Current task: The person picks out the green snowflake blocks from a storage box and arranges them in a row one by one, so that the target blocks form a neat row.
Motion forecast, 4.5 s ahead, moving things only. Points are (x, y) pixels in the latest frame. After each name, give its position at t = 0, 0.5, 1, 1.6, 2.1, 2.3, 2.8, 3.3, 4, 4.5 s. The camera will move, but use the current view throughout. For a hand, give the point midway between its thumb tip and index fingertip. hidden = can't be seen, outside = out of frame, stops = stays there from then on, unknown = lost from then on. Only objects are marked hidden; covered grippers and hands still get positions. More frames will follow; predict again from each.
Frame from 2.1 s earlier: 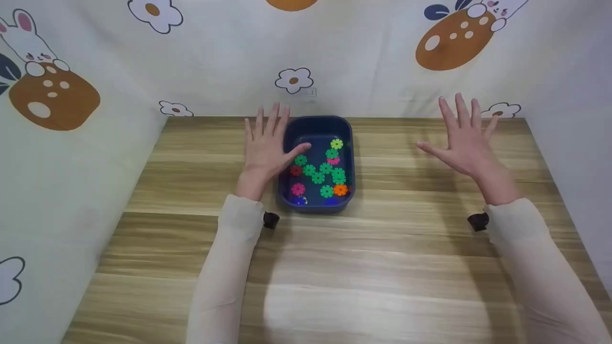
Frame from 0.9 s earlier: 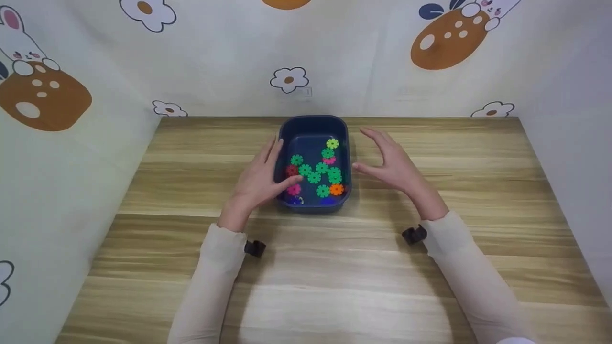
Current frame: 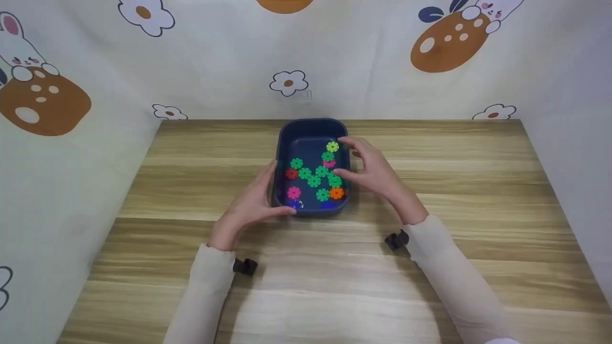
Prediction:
green snowflake block: (304, 173) (304, 173) (304, 173) (304, 184) (300, 186) (298, 186) (294, 182) (295, 172) (315, 150) (341, 132)
right hand: (332, 157) (310, 162) (295, 167) (301, 186) (296, 185) (294, 184) (290, 180) (293, 168) (313, 147) (341, 129)

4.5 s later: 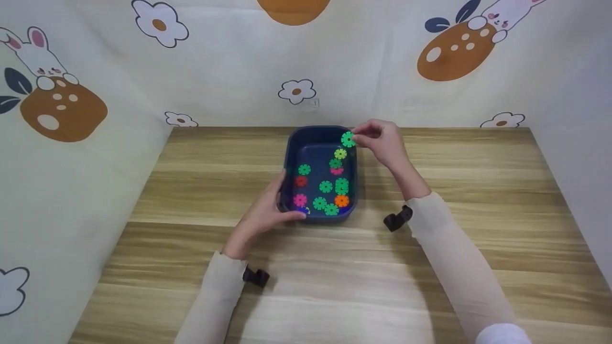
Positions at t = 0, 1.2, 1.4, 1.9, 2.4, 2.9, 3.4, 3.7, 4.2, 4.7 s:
green snowflake block: (348, 140) (384, 148) (385, 153) stops
right hand: (348, 137) (386, 149) (387, 153) (390, 151) (383, 144) (362, 137) (326, 147) (311, 156) (305, 167) (303, 179)

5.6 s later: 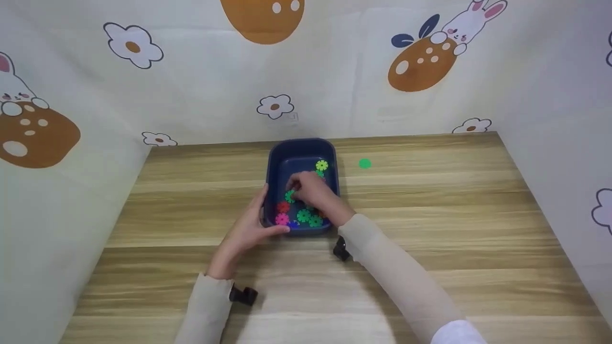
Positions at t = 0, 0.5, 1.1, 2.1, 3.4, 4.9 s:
green snowflake block: (291, 196) (288, 191) (296, 173) (351, 143) (379, 150) (383, 161)
right hand: (286, 195) (285, 189) (295, 170) (351, 142) (379, 149) (385, 160)

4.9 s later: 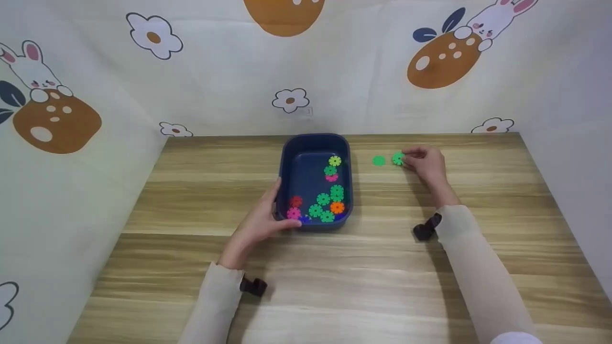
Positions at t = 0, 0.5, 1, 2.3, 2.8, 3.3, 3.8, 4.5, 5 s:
right hand: (400, 158) (395, 160) (397, 158) (392, 153) (385, 152) (370, 153) (349, 159) (317, 178) (304, 207)

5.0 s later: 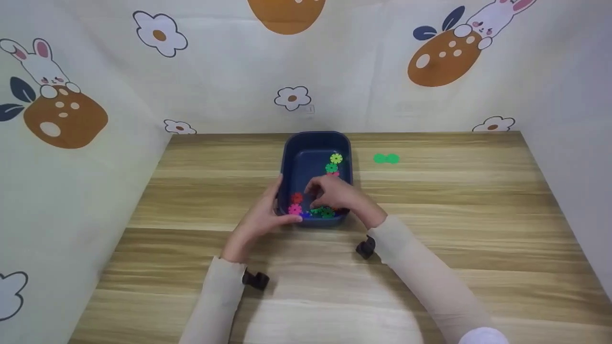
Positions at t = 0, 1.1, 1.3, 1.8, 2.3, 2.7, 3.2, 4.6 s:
green snowflake block: (317, 209) (308, 211) (307, 210) (305, 195) (316, 177) (331, 166) (355, 155) (400, 152)
right hand: (305, 203) (305, 209) (304, 208) (303, 194) (314, 176) (331, 164) (355, 154) (403, 152)

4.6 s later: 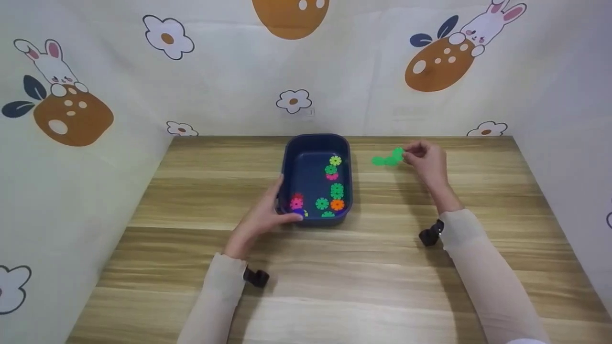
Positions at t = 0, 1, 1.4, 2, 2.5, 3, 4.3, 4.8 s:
right hand: (400, 155) (407, 163) (406, 163) (407, 161) (398, 153) (379, 151) (316, 181) (315, 205)

